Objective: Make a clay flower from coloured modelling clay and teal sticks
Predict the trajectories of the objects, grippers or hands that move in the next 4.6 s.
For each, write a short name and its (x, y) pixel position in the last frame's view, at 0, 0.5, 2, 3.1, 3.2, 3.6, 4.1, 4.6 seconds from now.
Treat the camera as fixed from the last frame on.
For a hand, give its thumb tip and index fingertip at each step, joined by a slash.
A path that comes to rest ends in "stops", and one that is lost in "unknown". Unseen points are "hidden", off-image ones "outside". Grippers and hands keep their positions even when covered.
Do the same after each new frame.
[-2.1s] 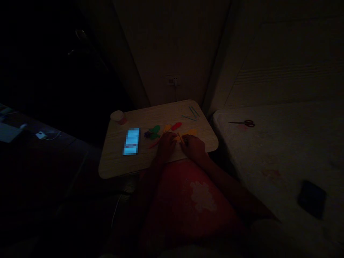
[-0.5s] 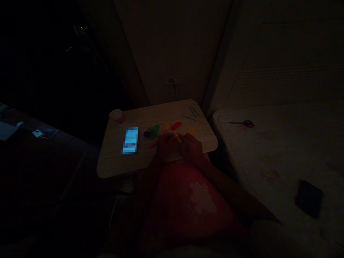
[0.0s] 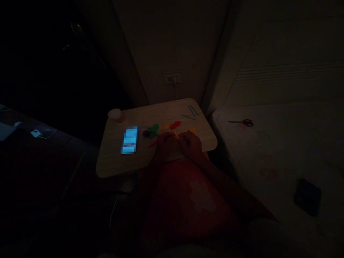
right hand: (178, 139)/(178, 138) (179, 139)/(178, 140) (186, 134)/(185, 135) (179, 137)/(178, 138) stops

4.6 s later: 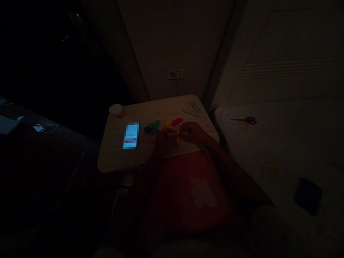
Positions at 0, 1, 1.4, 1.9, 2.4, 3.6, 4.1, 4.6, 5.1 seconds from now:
blue plastic sculpting tool: (185, 130) (185, 131) (185, 130) (188, 128) hidden (191, 144) stops
left hand: (178, 135)/(176, 133) (178, 135)/(175, 133) (178, 136)/(176, 133) (178, 136)/(177, 129) (179, 141)/(182, 137) (183, 144)/(186, 145) stops

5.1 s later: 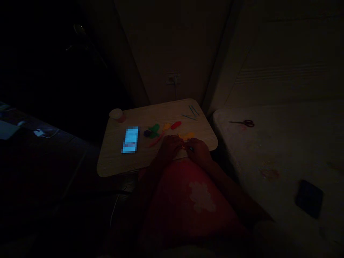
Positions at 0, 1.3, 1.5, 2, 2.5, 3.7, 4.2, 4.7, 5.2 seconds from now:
blue plastic sculpting tool: (190, 148) (191, 148) (190, 146) (191, 145) (191, 144) (191, 139) (194, 138) (194, 143) (188, 136)
right hand: (185, 148)/(183, 147) (185, 149)/(183, 150) (186, 148)/(183, 149) (187, 147)/(183, 147) (187, 146)/(186, 145) (198, 129)/(193, 143) (194, 134)/(192, 140) (196, 140)/(199, 148) (189, 132)/(190, 137)

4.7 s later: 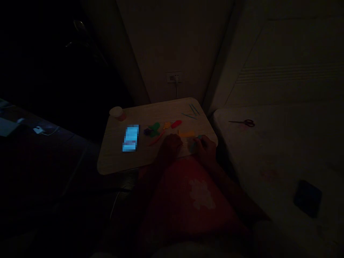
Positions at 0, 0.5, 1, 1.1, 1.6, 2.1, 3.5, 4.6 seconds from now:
blue plastic sculpting tool: (195, 142) (188, 136) (188, 136) (187, 137) (186, 136) (185, 133) (174, 121) (184, 137)
flat yellow clay petal: (167, 125) (167, 125) (167, 125) (167, 125) (167, 125) (167, 125) (167, 123) (171, 138)
left hand: (183, 144)/(183, 145) (179, 142)/(181, 143) (180, 142)/(181, 142) (180, 142)/(181, 143) (179, 142)/(180, 143) (178, 142)/(180, 143) (165, 133)/(160, 129) (166, 134)/(167, 142)
right hand: (196, 139)/(199, 147) (189, 131)/(190, 136) (188, 132)/(188, 137) (187, 133)/(187, 137) (184, 131)/(184, 130) (180, 130)/(180, 131) (171, 125)/(168, 121) (174, 136)/(173, 137)

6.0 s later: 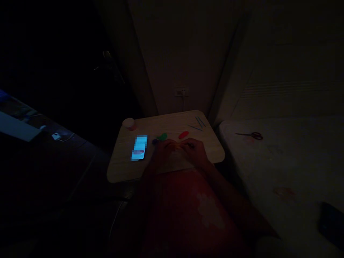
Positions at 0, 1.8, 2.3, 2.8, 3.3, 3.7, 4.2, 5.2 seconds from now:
blue plastic sculpting tool: (190, 145) (194, 148) (195, 146) (195, 143) (198, 141) (199, 141) hidden hidden
flat yellow clay petal: (177, 146) (127, 120) (123, 116) (166, 127) (186, 142) (185, 143) (185, 143) (182, 145)
left hand: (175, 145)/(177, 147) (125, 117)/(124, 118) (120, 115)/(121, 116) (165, 130)/(162, 129) (187, 143)/(185, 142) (182, 143)/(183, 141) (186, 143)/(183, 140) (184, 144)/(182, 144)
right hand: (181, 145)/(180, 146) (185, 145)/(183, 147) (186, 145)/(184, 146) (186, 142)/(185, 145) (188, 141)/(187, 144) (189, 141)/(191, 143) (189, 144)/(184, 145) (184, 144)/(183, 144)

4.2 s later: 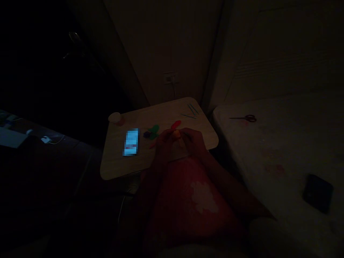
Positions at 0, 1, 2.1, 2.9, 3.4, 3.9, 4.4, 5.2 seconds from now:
flat yellow clay petal: (177, 134) (174, 136) (168, 135) hidden hidden (174, 138) stops
left hand: (177, 134)/(175, 131) (176, 134)/(173, 135) (169, 133)/(171, 138) (177, 138)/(176, 144) (177, 139)/(176, 144) (174, 137)/(174, 144) (175, 138)/(175, 145) (176, 138)/(174, 141)
right hand: (180, 134)/(176, 135) (175, 135)/(175, 135) (193, 127)/(193, 122) (175, 139)/(174, 136) (179, 136)/(180, 139) (177, 137)/(178, 145) (174, 140)/(177, 145) (174, 145)/(170, 136)

